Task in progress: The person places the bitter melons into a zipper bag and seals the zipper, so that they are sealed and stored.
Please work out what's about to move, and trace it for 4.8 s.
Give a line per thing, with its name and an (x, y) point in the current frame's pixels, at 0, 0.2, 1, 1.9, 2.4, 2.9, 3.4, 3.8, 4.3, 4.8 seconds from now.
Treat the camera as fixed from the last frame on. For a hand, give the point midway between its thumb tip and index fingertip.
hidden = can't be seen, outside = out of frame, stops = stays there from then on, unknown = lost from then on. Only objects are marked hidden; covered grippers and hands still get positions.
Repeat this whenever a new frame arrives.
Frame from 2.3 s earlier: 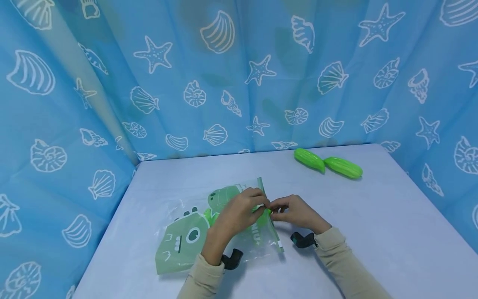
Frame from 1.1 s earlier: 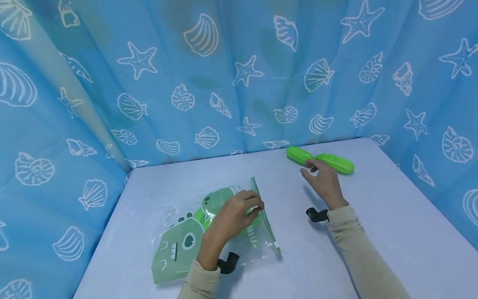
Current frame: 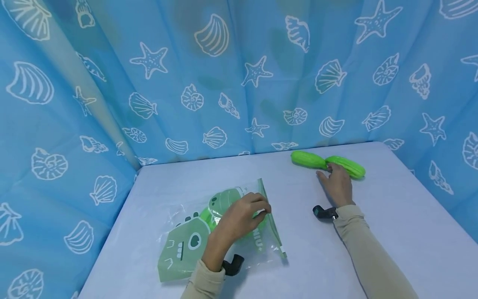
green bitter melon: (308, 159) (308, 159) (304, 163) (295, 178) (285, 186) (274, 194) (265, 198) (258, 202) hidden hidden
right hand: (323, 168) (322, 168) (322, 164) (317, 175) (309, 180) (295, 186) (283, 191) (273, 196) (265, 202) (307, 177)

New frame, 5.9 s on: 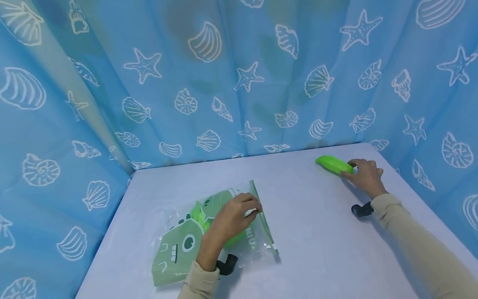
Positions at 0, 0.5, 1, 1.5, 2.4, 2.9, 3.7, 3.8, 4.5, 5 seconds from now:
green bitter melon: (335, 165) (322, 172) (303, 187) (284, 202) (260, 216) (254, 216) hidden hidden hidden hidden
right hand: (344, 167) (333, 173) (316, 188) (298, 201) (271, 212) (264, 212) (256, 214) (257, 214) (259, 214) (273, 200)

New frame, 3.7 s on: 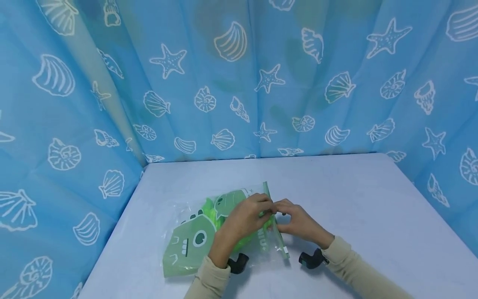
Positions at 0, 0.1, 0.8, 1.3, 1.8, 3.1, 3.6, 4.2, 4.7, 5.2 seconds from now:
clear zipper bag with green dinosaur print: (223, 230) (222, 230) (222, 230) (224, 231) (238, 234) (259, 215) (268, 206) (270, 194) stops
left hand: (277, 211) (277, 211) (277, 212) (277, 211) (277, 203) (242, 180) (244, 204) (227, 178) (216, 175) (222, 175)
right hand: (270, 215) (270, 215) (272, 216) (287, 202) (293, 183) (309, 173) (324, 160) (338, 159) (340, 157) (268, 171)

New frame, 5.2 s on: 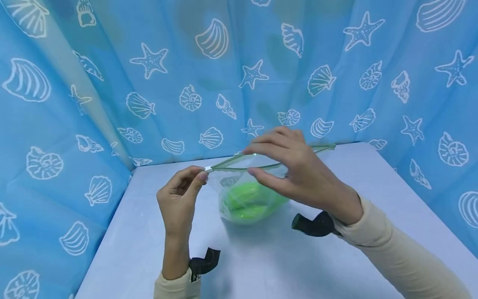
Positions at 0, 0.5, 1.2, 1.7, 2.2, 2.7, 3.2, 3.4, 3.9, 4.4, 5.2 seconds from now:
right hand: (252, 164) (216, 172) (244, 167) (261, 163) (271, 162) (283, 161) (294, 160) (298, 160) (308, 159) (318, 159) (330, 154)

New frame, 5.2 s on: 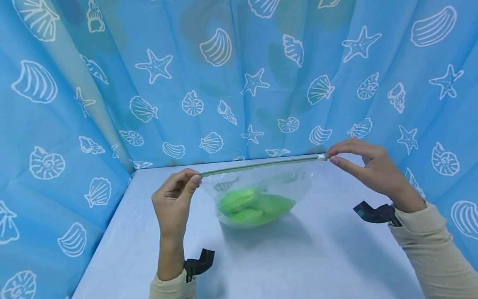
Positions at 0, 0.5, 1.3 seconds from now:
clear zipper bag with green dinosaur print: (260, 192) (266, 209) (271, 213)
left hand: (204, 175) (207, 180) (212, 218)
right hand: (329, 159) (292, 195) (298, 177)

